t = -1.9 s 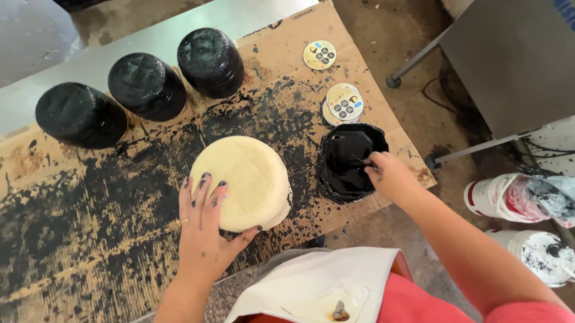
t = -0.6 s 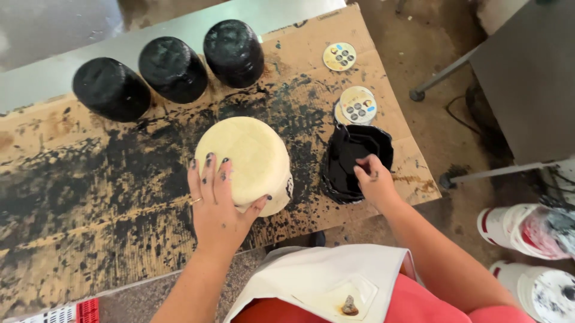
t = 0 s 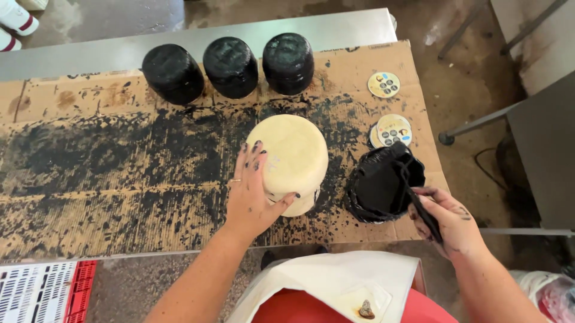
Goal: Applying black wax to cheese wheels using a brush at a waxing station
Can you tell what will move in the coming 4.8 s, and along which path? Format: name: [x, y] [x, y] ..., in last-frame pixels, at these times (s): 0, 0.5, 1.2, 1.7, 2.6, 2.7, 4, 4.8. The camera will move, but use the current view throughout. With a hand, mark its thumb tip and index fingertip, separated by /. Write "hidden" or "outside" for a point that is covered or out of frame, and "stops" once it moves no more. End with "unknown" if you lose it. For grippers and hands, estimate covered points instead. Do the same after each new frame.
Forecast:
small black wax roller: [398, 164] [350, 166] [328, 166] [324, 153] [316, 173] [314, 147] [330, 165] [333, 159]
left hand: [293, 194]/[266, 157] [272, 188]/[264, 143] [293, 170]/[298, 127] [275, 174]/[281, 129] [262, 189]/[263, 137] [262, 191]/[262, 139] [280, 173]/[281, 127] [299, 155]/[285, 120]
right hand: [423, 199]/[415, 193] [377, 210]/[369, 198] [352, 198]/[348, 195] [344, 185]/[342, 183] [343, 211]/[338, 211] [339, 183]/[336, 181] [347, 199]/[350, 195] [352, 202]/[349, 196]

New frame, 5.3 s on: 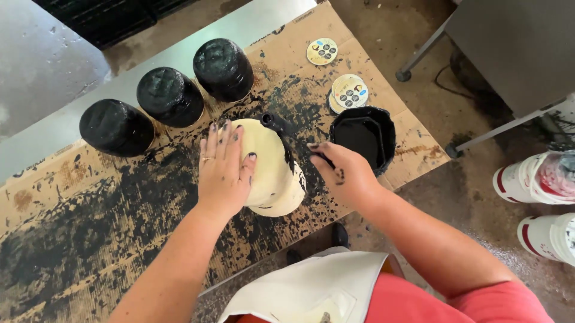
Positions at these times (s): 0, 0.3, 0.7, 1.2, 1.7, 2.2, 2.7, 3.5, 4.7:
small black wax roller: [276, 125] [284, 174] [288, 167] [295, 159] [297, 147] [293, 139] [294, 145] [284, 139] [296, 175]
left hand: [254, 155]/[239, 129] [250, 169]/[246, 136] [257, 169]/[259, 134] [262, 164]/[252, 135] [261, 161]/[252, 131] [264, 156]/[246, 130] [264, 177]/[263, 141] [258, 159]/[249, 135] [255, 161]/[247, 137]
right hand: [314, 156]/[312, 151] [323, 205]/[321, 201] [328, 206]/[322, 200] [325, 197]/[328, 187] [325, 172]/[323, 192] [316, 164]/[320, 188] [323, 176]/[317, 178] [321, 161]/[322, 185] [327, 202]/[329, 227]

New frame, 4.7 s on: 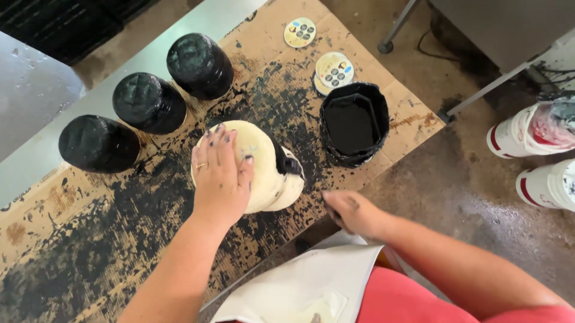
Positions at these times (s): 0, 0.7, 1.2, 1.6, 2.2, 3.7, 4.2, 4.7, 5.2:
pale yellow cheese wheel: [243, 166] [249, 162] [251, 156] [257, 150] [261, 149] [250, 162] [247, 161] stops
small black wax roller: [291, 166] [288, 138] [282, 130] [291, 135] [295, 137] [279, 146] [286, 148] [293, 155] [291, 145]
left hand: [247, 159]/[234, 135] [270, 181]/[258, 134] [271, 174]/[253, 130] [270, 171]/[253, 128] [275, 171]/[256, 128] [243, 162]/[229, 137] [241, 164]/[222, 139] [243, 159]/[228, 139] [245, 156]/[233, 139]
right hand: [327, 190]/[333, 214] [314, 167]/[318, 188] [313, 158]/[320, 177] [322, 163]/[333, 183] [326, 160]/[337, 179] [322, 156]/[323, 173] [327, 161]/[344, 181] [327, 171]/[348, 195] [320, 165]/[340, 186]

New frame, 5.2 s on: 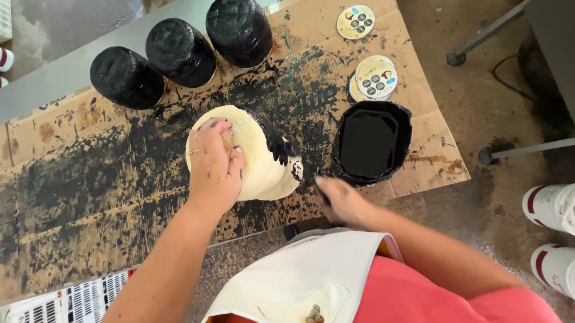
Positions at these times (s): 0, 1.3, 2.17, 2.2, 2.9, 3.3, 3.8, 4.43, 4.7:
pale yellow cheese wheel: [236, 153] [213, 165] [210, 165] [209, 166] [221, 164] [226, 162] [237, 157] [236, 151] [232, 150]
small black wax roller: [291, 150] [284, 153] [272, 158] [272, 165] [286, 171] [286, 177] [276, 192] [302, 125] [282, 137]
left hand: [237, 150]/[229, 129] [211, 194]/[215, 169] [213, 193]/[213, 169] [212, 193]/[213, 169] [217, 193]/[223, 166] [222, 195]/[227, 166] [228, 191]/[228, 153] [267, 185]/[242, 149] [261, 185]/[232, 147]
right hand: [313, 180]/[324, 208] [294, 202]/[289, 217] [284, 196]/[272, 220] [280, 205]/[268, 229] [284, 209]/[274, 232] [294, 212]/[287, 233] [293, 224]/[292, 247] [325, 175]/[321, 167] [314, 178]/[309, 169]

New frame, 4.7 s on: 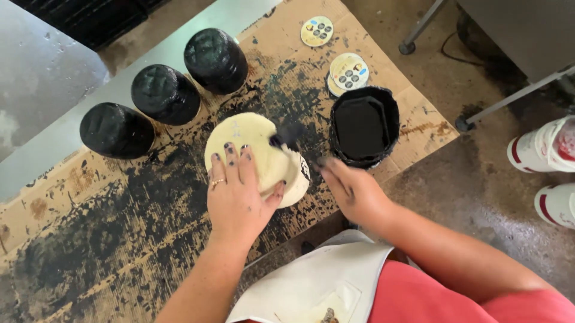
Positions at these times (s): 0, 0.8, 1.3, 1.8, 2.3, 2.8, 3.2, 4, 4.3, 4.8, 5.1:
pale yellow cheese wheel: [248, 154] [247, 154] [251, 151] [251, 153] [249, 158] [248, 161] [244, 163] [241, 164] [243, 162] [257, 159] [258, 154]
small black wax roller: [287, 136] [297, 155] [299, 139] [303, 139] [295, 142] [293, 159] [289, 147] [291, 139] [308, 175] [306, 163] [311, 149]
left hand: [282, 181]/[248, 152] [281, 182]/[247, 158] [281, 181]/[248, 153] [279, 182]/[248, 156] [266, 185]/[247, 158] [259, 191]/[247, 159] [253, 200]/[244, 160] [250, 199]/[241, 162] [253, 197]/[245, 160] [263, 190]/[251, 148] [269, 187]/[260, 142]
right hand: [326, 165]/[319, 159] [333, 185]/[329, 187] [329, 174]/[324, 171] [329, 171]/[323, 167] [330, 182]/[322, 180] [325, 198]/[318, 197] [310, 196]/[306, 190] [311, 186]/[306, 175] [333, 217]/[326, 211] [330, 195]/[318, 206] [333, 185]/[324, 184]

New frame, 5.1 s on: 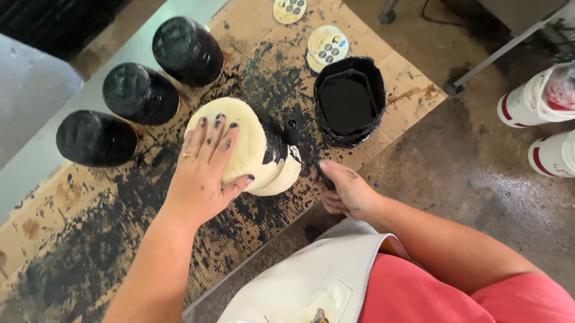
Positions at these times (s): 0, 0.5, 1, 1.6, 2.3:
small black wax roller: [293, 131] [290, 151] [350, 88] [335, 97] [335, 94]
left hand: [251, 175]/[235, 128] [255, 173]/[239, 127] [267, 157]/[231, 128] [261, 140]/[223, 128] [242, 148]/[225, 128]
right hand: [320, 165]/[311, 165] [325, 174]/[316, 182] [381, 117]/[381, 110] [367, 107]/[367, 106] [355, 117]/[354, 117]

